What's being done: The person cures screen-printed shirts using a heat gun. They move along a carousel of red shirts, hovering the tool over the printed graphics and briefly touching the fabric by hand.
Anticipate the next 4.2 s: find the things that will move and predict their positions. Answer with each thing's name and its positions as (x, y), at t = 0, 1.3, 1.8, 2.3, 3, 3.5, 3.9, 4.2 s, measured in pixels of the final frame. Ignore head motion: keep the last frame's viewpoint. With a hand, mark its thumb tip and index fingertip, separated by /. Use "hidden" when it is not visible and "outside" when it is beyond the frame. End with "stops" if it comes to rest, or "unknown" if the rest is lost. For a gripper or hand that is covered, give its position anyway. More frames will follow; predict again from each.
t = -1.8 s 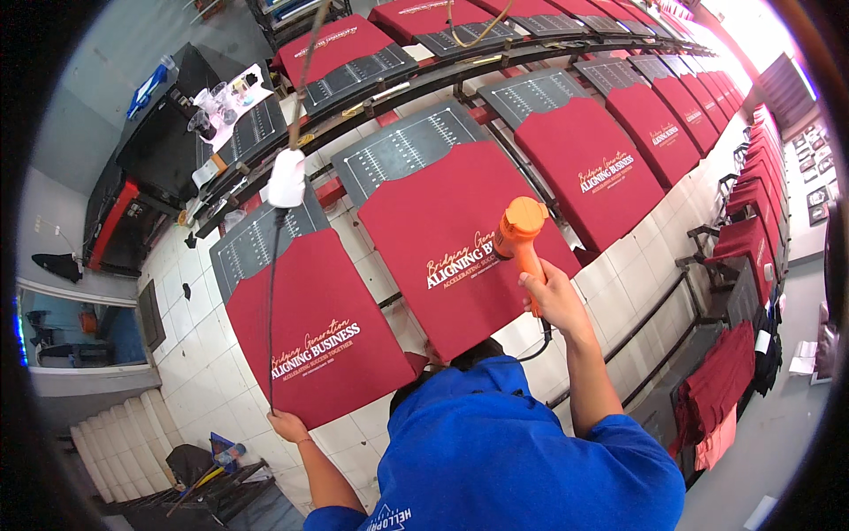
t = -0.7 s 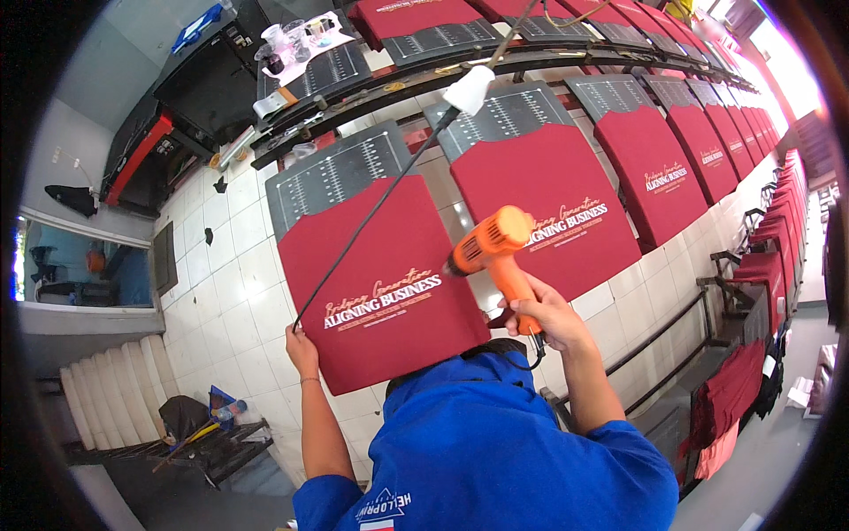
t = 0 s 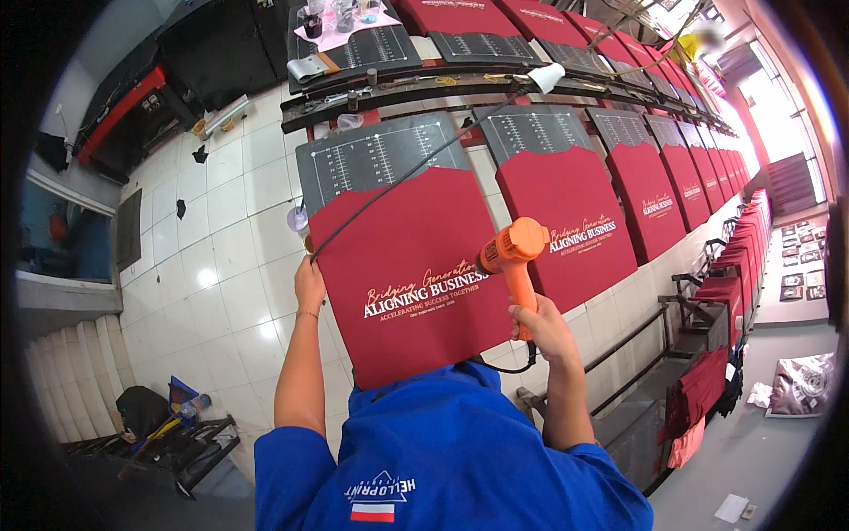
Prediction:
orange heat gun: (515, 255) (471, 260) (456, 260) (426, 275) (403, 272) (382, 279) (371, 288) (374, 278)
black power cord with white socket: (411, 173) (384, 187) stops
left hand: (314, 258)/(316, 260) (424, 369)/(424, 355) (424, 374)/(422, 360) (342, 397)/(347, 399) (412, 415)/(421, 414) outside/(598, 529) outside/(593, 521) outside/(585, 522)
right hand: (513, 307)/(512, 305) (488, 315)/(490, 314) (473, 314)/(477, 312) (450, 330)/(455, 326) (431, 331)/(436, 330) (410, 334)/(418, 333) (401, 346)/(407, 341) (399, 335)/(405, 332)

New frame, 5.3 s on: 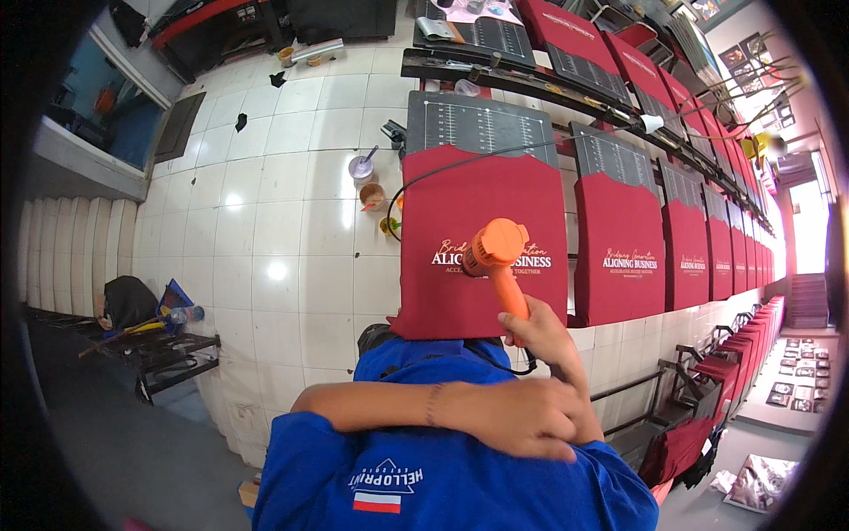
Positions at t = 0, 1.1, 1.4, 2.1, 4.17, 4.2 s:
orange heat gun: (497, 252) (558, 257) (577, 257) (598, 260) (702, 374) (703, 377)
black power cord with white socket: (478, 158) (478, 158) (478, 158) (478, 158) (648, 291) (652, 293)
left hand: (563, 457)/(545, 436) (461, 277)/(446, 246) (472, 296)/(456, 265) (459, 250)/(439, 223) (610, 364)/(603, 362) (613, 370)/(607, 367)
right hand: (501, 314)/(504, 314) (551, 313)/(551, 313) (565, 312)/(565, 312) (581, 311)/(579, 312) (662, 378)/(659, 362) (661, 382)/(659, 366)

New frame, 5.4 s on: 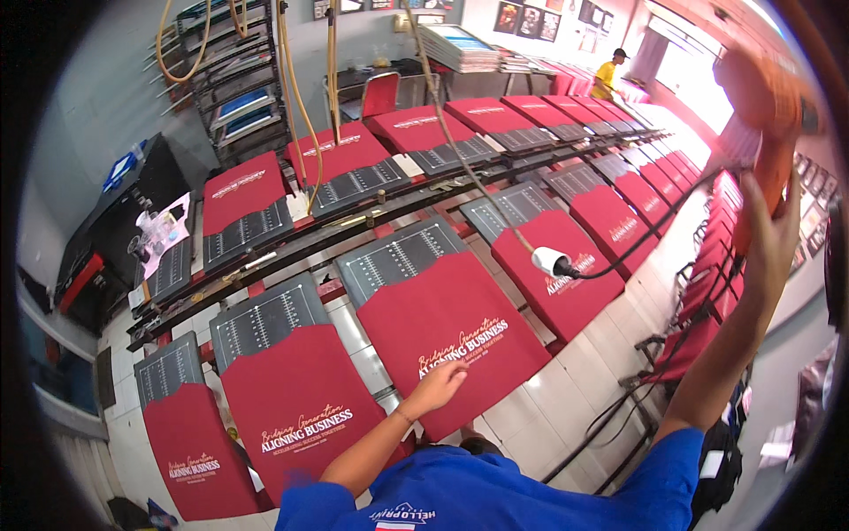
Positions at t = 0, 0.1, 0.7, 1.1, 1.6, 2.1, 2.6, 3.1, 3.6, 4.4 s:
orange heat gun: (769, 113) (713, 27) (490, 69) (405, 118) (382, 140) (373, 148) (361, 148) stops
black power cord with white socket: (657, 226) (620, 165) (501, 171) (444, 197) (405, 254) (480, 215) stops
left hand: (465, 374)/(466, 367) (439, 369)/(439, 364) (407, 393)/(404, 397) (412, 398)/(407, 402) (416, 406)/(415, 414) (418, 396)/(410, 400) (412, 394)/(411, 396) outside outside (122, 482)/(127, 483)
right hand: (748, 176)/(765, 153) (701, 91)/(716, 65) (488, 105)/(491, 100) (415, 133)/(409, 138) (385, 169)/(391, 148) (388, 173)/(388, 154) (310, 357)/(286, 350) unknown

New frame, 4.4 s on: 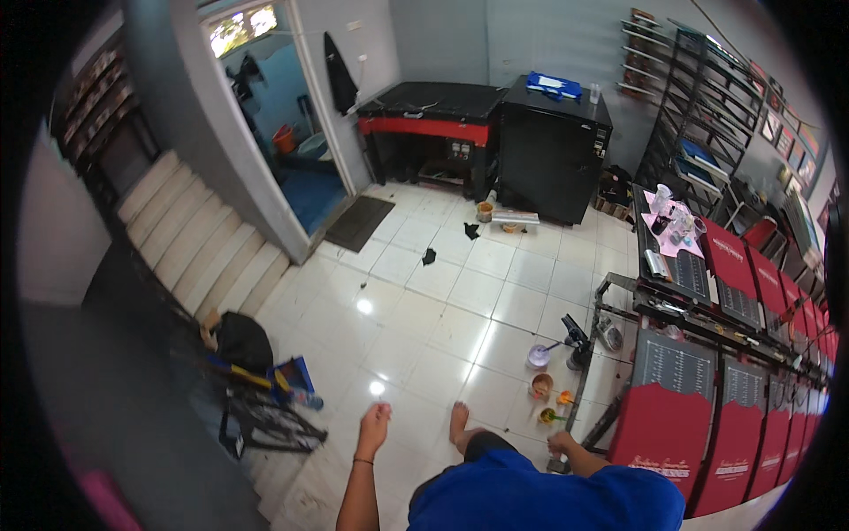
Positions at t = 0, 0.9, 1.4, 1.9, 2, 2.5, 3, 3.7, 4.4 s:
orange heat gun: (799, 311) (799, 311) (799, 311) (799, 311) (799, 311) (799, 311) (799, 311) (800, 316) (815, 239)
black power cord with white socket: (803, 401) (803, 401) (803, 401) (803, 401) (803, 401) (803, 401) (803, 401) (803, 401) (779, 381)
left hand: (413, 404)/(415, 405) (466, 263)/(461, 265) (538, 223)/(534, 228) (609, 204)/(606, 206) (624, 199)/(620, 199) (649, 195)/(644, 195) (702, 230)/(698, 230) (750, 239)/(747, 238) (801, 318)/(797, 312)
right hand: (575, 442)/(578, 444) (555, 307)/(554, 313) (577, 272)/(577, 277) (636, 179)/(634, 183) (645, 183)/(643, 187) (704, 201)/(702, 205) (762, 251)/(761, 255) (794, 336)/(798, 338) (808, 256)/(808, 262)

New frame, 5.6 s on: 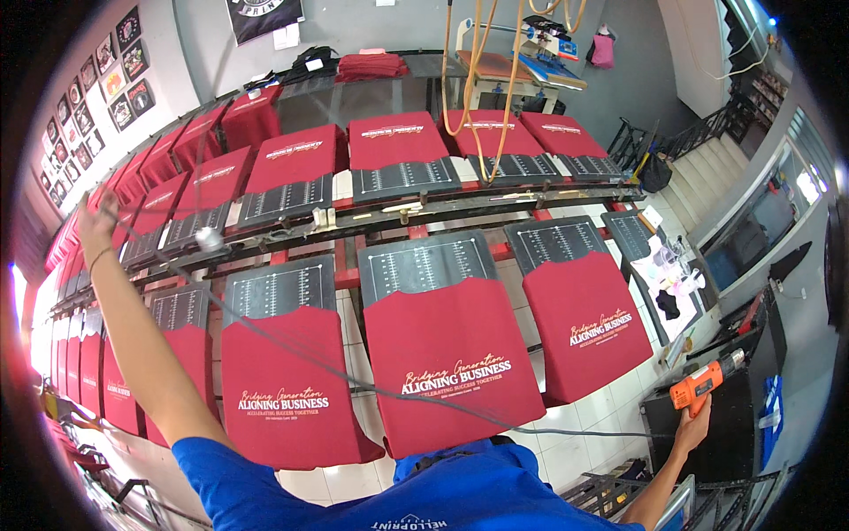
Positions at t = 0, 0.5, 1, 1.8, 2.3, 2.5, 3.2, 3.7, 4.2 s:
orange heat gun: (699, 385) (688, 314) (719, 286) (692, 303) (668, 298) (664, 294) (660, 295) (658, 295) (653, 297)
black power cord with white socket: (358, 382) (303, 473) (382, 516) (417, 470) (384, 411) (373, 405) stops
left hand: (102, 191)/(115, 187) (66, 415)/(74, 428) outside (407, 485)/(390, 490) (416, 432)/(408, 435) stops
right hand: (696, 410)/(717, 397) (679, 338)/(684, 329) (712, 317)/(703, 308) (696, 332)/(687, 330) (670, 324)/(666, 321) (666, 320)/(661, 319) (664, 323)/(659, 321) stops

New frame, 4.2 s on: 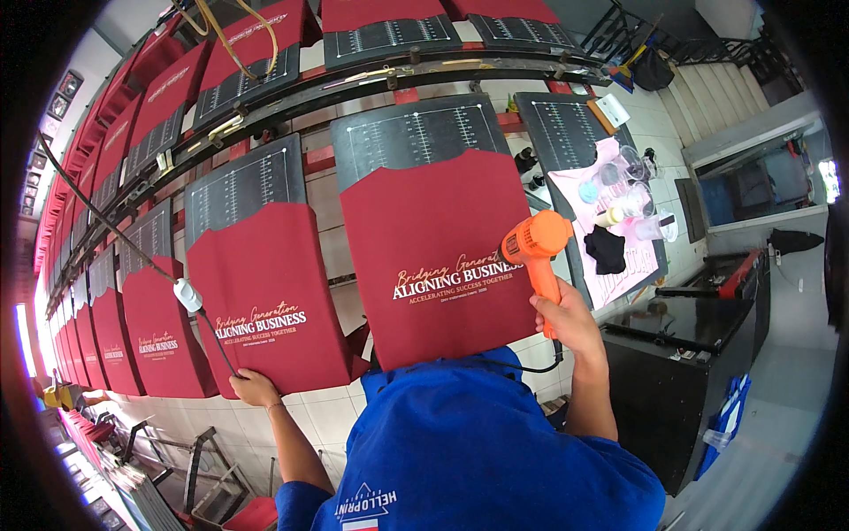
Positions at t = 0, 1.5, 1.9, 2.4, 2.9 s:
orange heat gun: (536, 244) (515, 250) (511, 248) (495, 253) (489, 252)
right hand: (534, 298)/(533, 288) (521, 305)/(519, 293) (515, 307)/(513, 298) (504, 310)/(502, 297) (498, 309)/(497, 298)

